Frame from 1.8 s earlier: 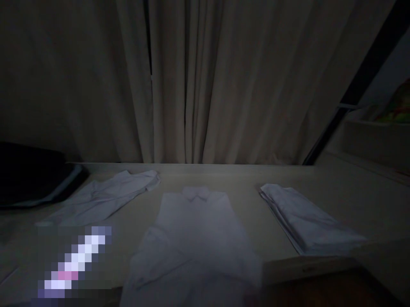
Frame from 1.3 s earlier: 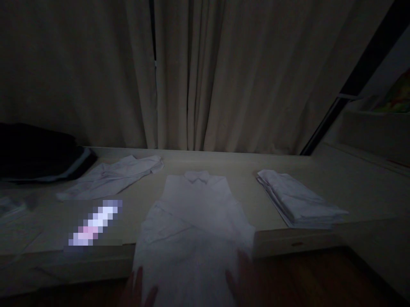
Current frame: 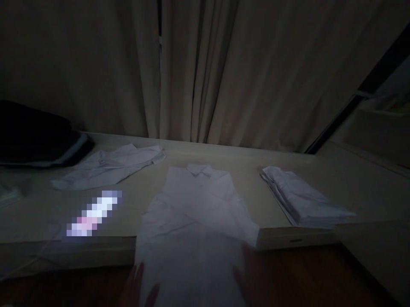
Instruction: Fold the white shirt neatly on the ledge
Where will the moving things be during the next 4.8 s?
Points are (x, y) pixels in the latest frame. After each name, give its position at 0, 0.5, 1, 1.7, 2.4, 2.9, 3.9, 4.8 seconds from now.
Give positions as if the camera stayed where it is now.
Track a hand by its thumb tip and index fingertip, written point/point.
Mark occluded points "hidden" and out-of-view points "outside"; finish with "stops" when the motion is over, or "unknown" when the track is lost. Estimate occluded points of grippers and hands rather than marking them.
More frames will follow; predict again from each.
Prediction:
left hand: (150, 286)/(141, 261) (156, 283)/(151, 262) (164, 263)/(170, 256) (173, 232)/(173, 224) (165, 234)/(168, 226) (164, 235)/(168, 226) (163, 234)/(165, 226) unknown
right hand: (240, 265)/(244, 247) (235, 266)/(238, 248) (223, 241)/(221, 234) (223, 232)/(222, 225) (250, 230)/(249, 225) (200, 227)/(195, 220) (235, 233)/(238, 226) (238, 235)/(239, 232)

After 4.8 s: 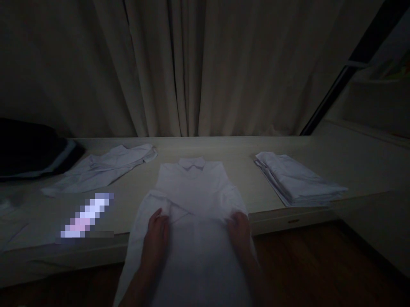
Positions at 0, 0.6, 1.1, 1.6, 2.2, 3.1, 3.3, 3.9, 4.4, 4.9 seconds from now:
right hand: (230, 221)/(232, 219) (230, 222)/(230, 220) (207, 206)/(207, 201) (198, 212)/(194, 206) (227, 216)/(229, 212) (229, 219)/(229, 210) stops

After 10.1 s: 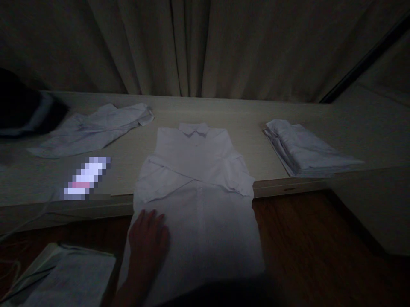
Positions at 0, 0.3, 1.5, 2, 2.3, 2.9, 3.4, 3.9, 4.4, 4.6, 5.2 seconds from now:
left hand: (164, 225)/(163, 217) (194, 225)/(194, 225) (202, 220)/(201, 223) (199, 217)/(196, 221) (199, 219)/(198, 224) (198, 220)/(197, 227) (198, 220)/(197, 228) (197, 218)/(197, 222) (196, 219)/(196, 219) (197, 220)/(200, 218) (200, 221)/(201, 218)

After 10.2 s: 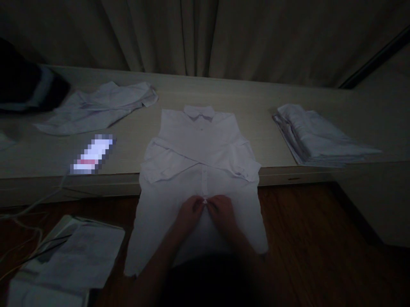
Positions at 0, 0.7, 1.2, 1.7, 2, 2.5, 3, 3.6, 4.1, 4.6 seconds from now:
left hand: (204, 203)/(204, 201) (203, 202)/(204, 200) (204, 202)/(205, 201) (203, 202)/(204, 201) (202, 203)/(204, 201) (203, 203)/(202, 201) (203, 200)/(205, 198) (204, 202)/(204, 206) (202, 200)/(204, 207) (166, 178)/(168, 178)
right hand: (207, 205)/(206, 203) (207, 204)/(206, 203) (207, 204)/(206, 203) (207, 204)/(206, 203) (208, 207)/(207, 203) (205, 238)/(203, 228) (214, 237)/(209, 240) (207, 229)/(206, 227) (204, 205)/(207, 207) (246, 170)/(247, 169)

